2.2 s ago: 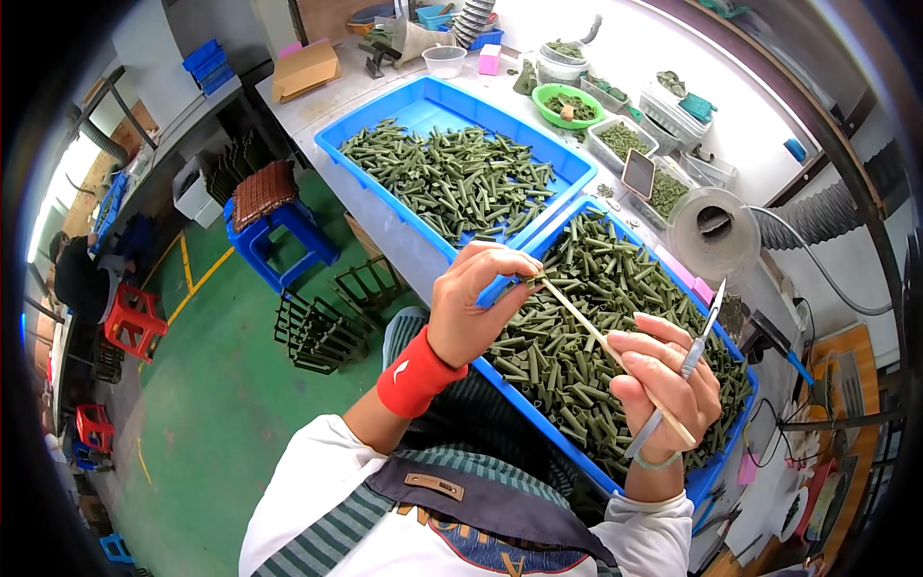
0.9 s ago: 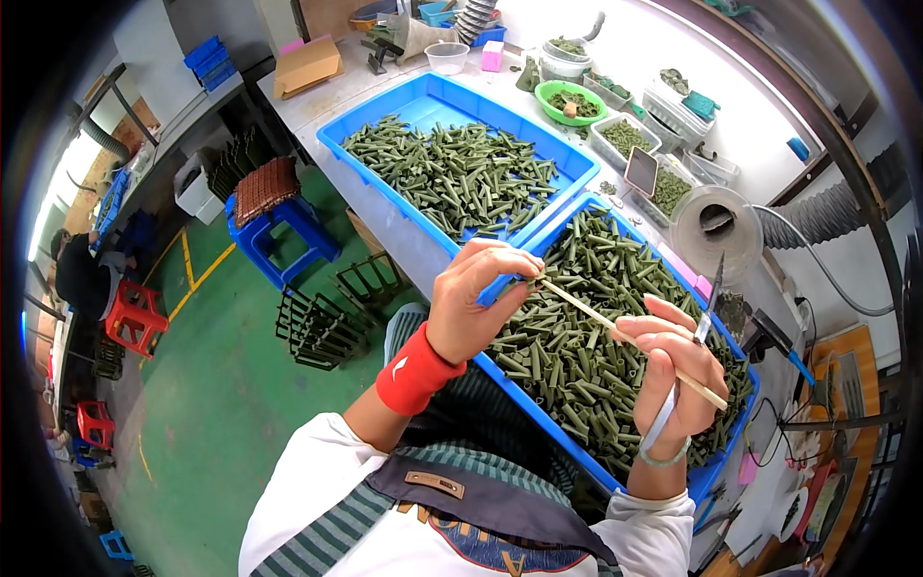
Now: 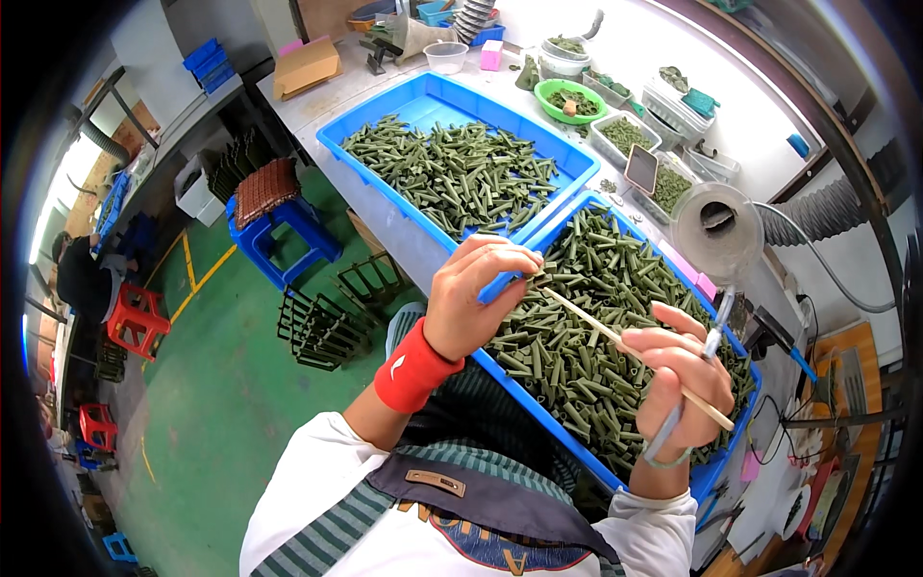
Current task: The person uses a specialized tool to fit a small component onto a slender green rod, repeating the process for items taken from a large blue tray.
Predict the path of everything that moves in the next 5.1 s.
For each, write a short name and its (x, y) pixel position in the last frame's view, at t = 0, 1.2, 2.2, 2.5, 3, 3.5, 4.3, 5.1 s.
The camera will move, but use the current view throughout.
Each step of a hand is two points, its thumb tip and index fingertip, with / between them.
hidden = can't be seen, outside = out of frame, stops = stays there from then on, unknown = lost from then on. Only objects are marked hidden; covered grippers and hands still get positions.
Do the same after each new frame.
thin wooden stick: (637, 356) (620, 366) (620, 361) (616, 360) (617, 369) (613, 372) (603, 375) (612, 386)
pointed metal blade tool: (695, 376) (683, 379) (673, 368) (671, 364) (679, 379) (673, 381) (661, 374) (671, 410)
right hand: (641, 361)/(648, 346) (599, 387)/(630, 359) (589, 366)/(622, 345) (587, 367)/(620, 347) (588, 384)/(625, 360) (573, 384)/(616, 360) (556, 389)/(607, 365) (570, 412)/(616, 378)

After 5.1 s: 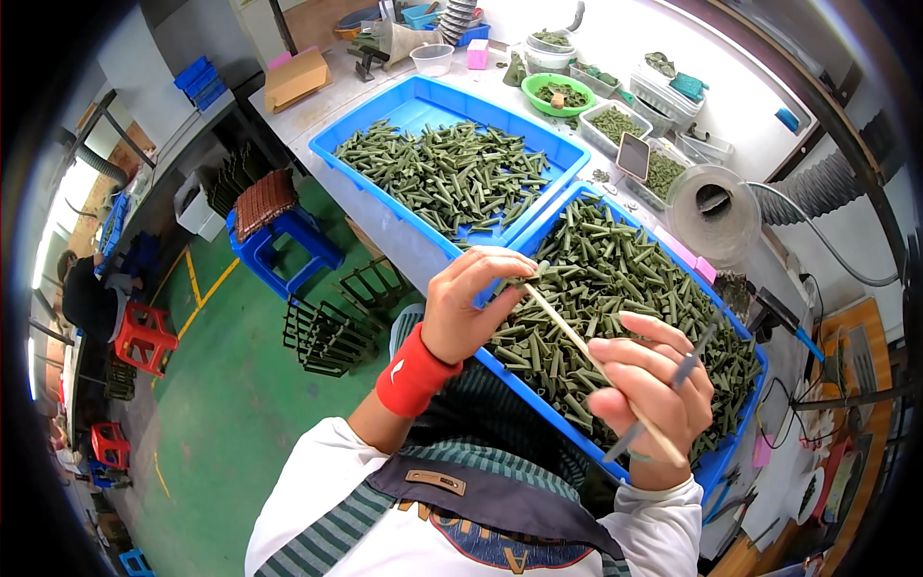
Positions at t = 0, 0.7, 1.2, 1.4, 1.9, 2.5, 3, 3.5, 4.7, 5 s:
thin wooden stick: (601, 372) (597, 364) (579, 350) (611, 376) (611, 370) (578, 350) (630, 366) (611, 363) (595, 347) (614, 345)
pointed metal blade tool: (665, 394) (661, 370) (628, 350) (675, 392) (674, 392) (620, 346) (691, 367) (680, 373) (649, 346) (691, 361)
small green tapered tube: (528, 274) (528, 275) (533, 273) (526, 271) (523, 269) (531, 273) (524, 260) (527, 260) (530, 254) (531, 251)
left hand: (522, 291)/(531, 272) (519, 290)/(527, 271) (523, 288)/(530, 271) (517, 285)/(521, 267) (510, 282)/(513, 263) (517, 285)/(525, 273) (510, 272)/(512, 255) (512, 275)/(515, 258) (514, 269)/(515, 251) (514, 264)/(516, 250)
right hand: (560, 400)/(606, 364) (554, 384)/(597, 351) (541, 368)/(579, 338) (571, 410)/(613, 365) (581, 407)/(618, 362) (541, 363)/(573, 337) (623, 391)/(638, 349) (599, 398)/(625, 353) (573, 358)/(598, 332) (641, 391)/(633, 342)

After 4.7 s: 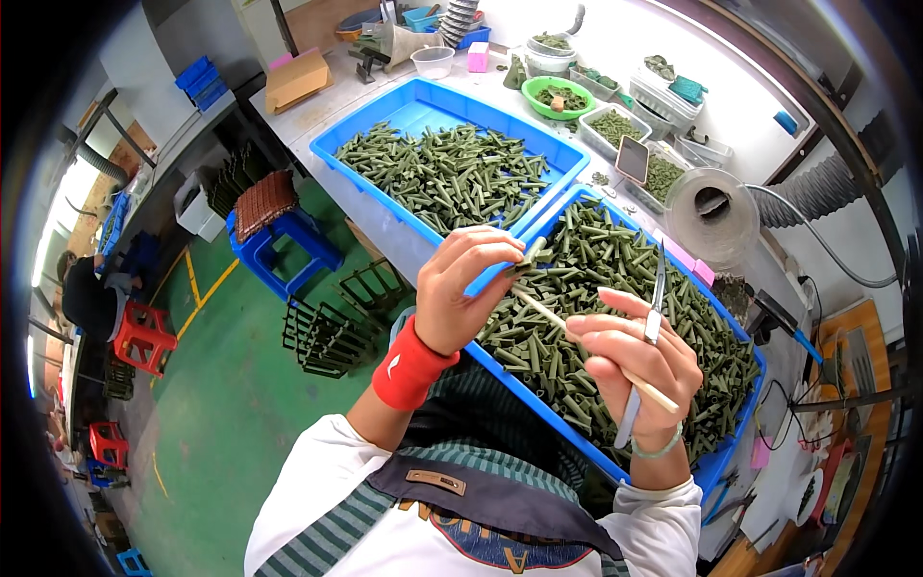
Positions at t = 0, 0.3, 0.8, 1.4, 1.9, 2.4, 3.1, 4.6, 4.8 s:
thin wooden stick: (594, 348) (612, 344) (620, 335) (655, 338) (646, 340) (655, 337) (648, 349) (656, 339) (655, 337)
pointed metal blade tool: (648, 346) (689, 361) (688, 352) (710, 351) (710, 368) (722, 369) (715, 369) (714, 363) (717, 354)
left hand: (514, 271)/(515, 252) (514, 266)/(516, 251) (514, 269)/(516, 251) (520, 262)/(528, 246) (528, 266)/(536, 249) (528, 271)/(538, 256) (521, 270)/(532, 255) (513, 283)/(519, 279) (523, 271)/(530, 250)
right hand: (573, 358)/(597, 332) (639, 390)/(631, 342) (656, 363)/(641, 332) (695, 334)/(668, 328) (671, 370)/(661, 335) (664, 368)/(658, 337) (669, 379)/(660, 343) (675, 353)/(665, 331) (680, 359)/(669, 329)

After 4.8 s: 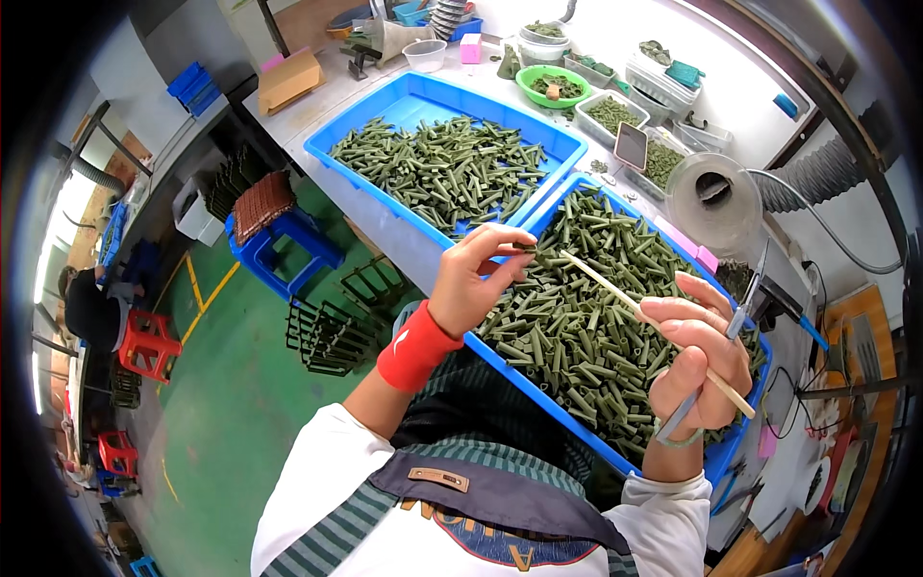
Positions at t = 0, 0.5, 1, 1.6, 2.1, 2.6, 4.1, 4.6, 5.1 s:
thin wooden stick: (658, 330) (642, 338) (612, 344) (613, 349) (609, 348) (616, 351) (627, 358) (620, 344) (607, 344)
pointed metal blade tool: (723, 348) (711, 357) (681, 353) (682, 363) (677, 362) (682, 363) (690, 367) (680, 349) (661, 348)
right hand: (684, 353)/(672, 321) (669, 379)/(657, 328) (610, 369)/(619, 333) (593, 379)/(623, 341) (586, 375)/(617, 337) (585, 377)/(619, 340) (608, 385)/(631, 345) (601, 363)/(624, 330) (570, 356)/(602, 328)

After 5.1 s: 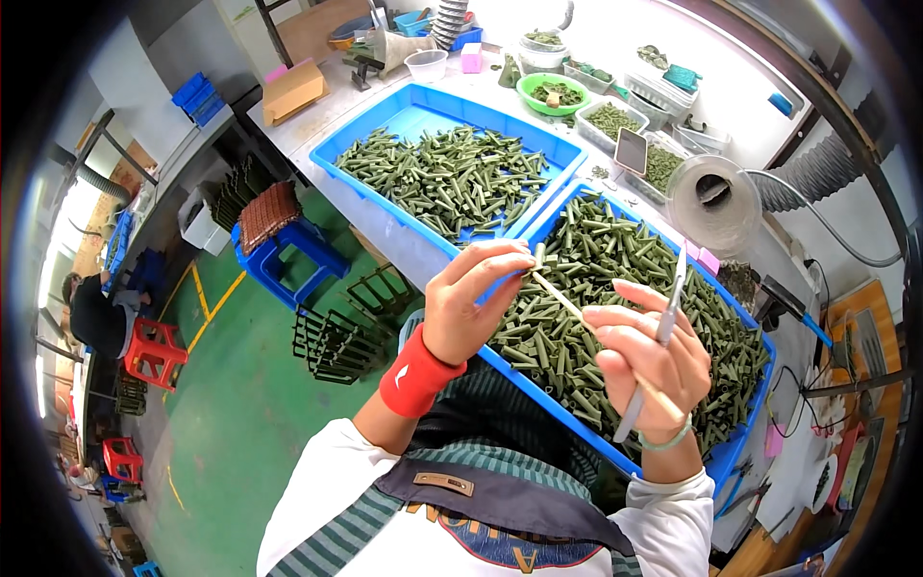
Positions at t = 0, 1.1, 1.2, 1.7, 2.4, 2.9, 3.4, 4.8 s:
thin wooden stick: (606, 342) (586, 356) (596, 356) (612, 354) (610, 349) (611, 345) (605, 338) (601, 356)
pointed metal blade tool: (659, 345) (648, 355) (662, 353) (683, 365) (682, 361) (682, 356) (667, 346) (663, 366)
right hand: (571, 354)/(601, 327) (551, 387)/(584, 349) (553, 386)/(587, 347) (590, 394)/(610, 346) (580, 373)/(614, 335) (586, 366)/(617, 332) (590, 344)/(605, 323) (579, 369)/(598, 346)

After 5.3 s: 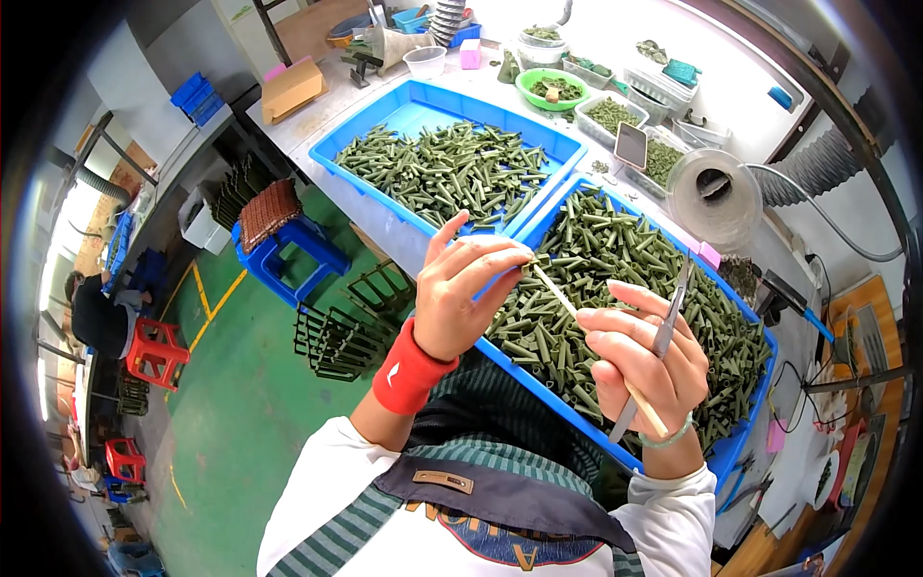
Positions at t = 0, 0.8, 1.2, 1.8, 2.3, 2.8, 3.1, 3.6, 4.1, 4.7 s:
thin wooden stick: (598, 348) (629, 358) (628, 366) (595, 366) (585, 333) (642, 360) (657, 359) (619, 339) (655, 329) (645, 331)
pointed metal blade tool: (658, 353) (699, 365) (708, 376) (662, 364) (626, 330) (699, 376) (718, 360) (676, 350) (710, 350) (716, 345)
small green tapered tube: (535, 261) (528, 256) (533, 255) (537, 257) (542, 261) (530, 248) (569, 279) (555, 237) (544, 240) (532, 233)
left hand: (515, 271)/(525, 256) (508, 270)/(519, 255) (513, 270)/(522, 254) (518, 275)/(532, 262) (522, 273)/(534, 261) (506, 264)/(517, 249) (525, 312)/(540, 302) (527, 262)/(540, 242) (521, 254)/(529, 236) (515, 248)/(520, 234)
right hand: (569, 360)/(590, 335) (630, 404)/(632, 345) (634, 419)/(637, 359) (560, 389)/(587, 346) (551, 344)/(573, 319) (647, 382)/(647, 343) (668, 376)/(659, 345) (601, 352)/(620, 329) (693, 330)/(665, 319) (658, 357)/(660, 319)

